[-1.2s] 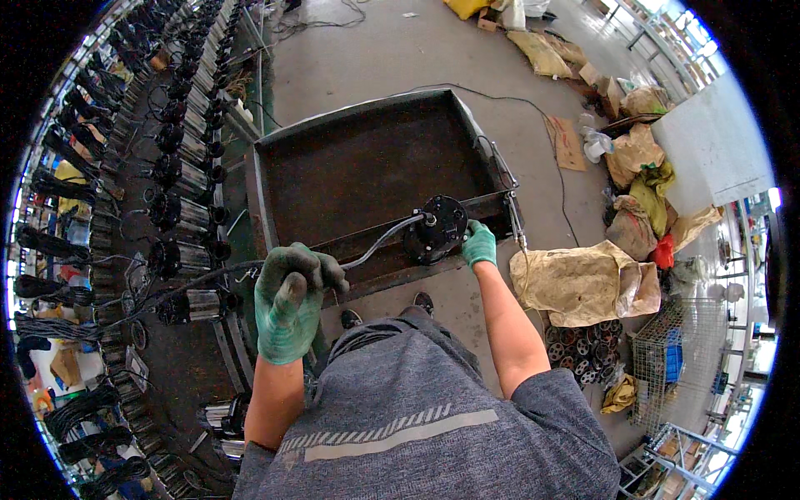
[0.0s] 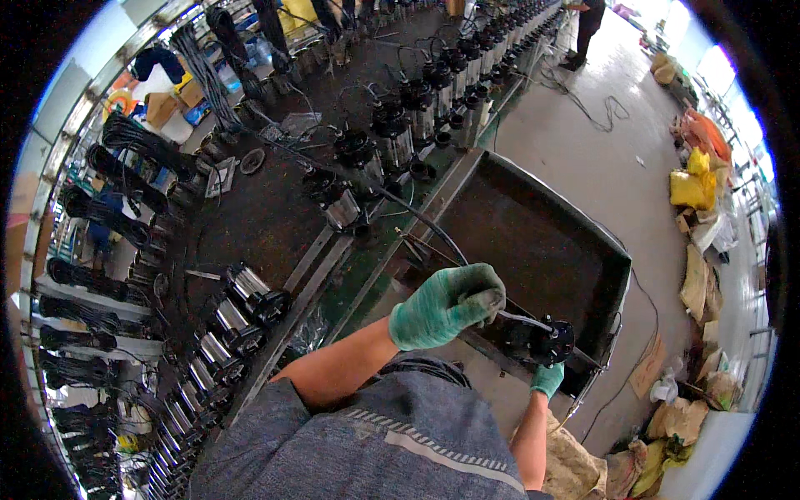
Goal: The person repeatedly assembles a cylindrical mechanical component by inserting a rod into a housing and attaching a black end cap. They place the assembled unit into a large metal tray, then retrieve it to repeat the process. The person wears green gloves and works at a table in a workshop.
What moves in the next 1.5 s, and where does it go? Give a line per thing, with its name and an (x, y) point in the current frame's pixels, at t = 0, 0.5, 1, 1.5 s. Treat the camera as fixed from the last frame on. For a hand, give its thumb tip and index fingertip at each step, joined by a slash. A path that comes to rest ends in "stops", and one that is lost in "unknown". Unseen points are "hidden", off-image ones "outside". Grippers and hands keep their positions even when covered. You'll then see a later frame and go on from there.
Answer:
steel cylindrical pump with black end caps and cable: (539, 341) (447, 306) (272, 251) (275, 255)
left hand: (496, 300)/(496, 308) (297, 217)/(307, 219) (183, 177)/(189, 173) (251, 221)/(246, 221)
right hand: (544, 356)/(553, 350) (515, 330)/(512, 311) (328, 267)/(325, 267) (359, 279)/(355, 269)

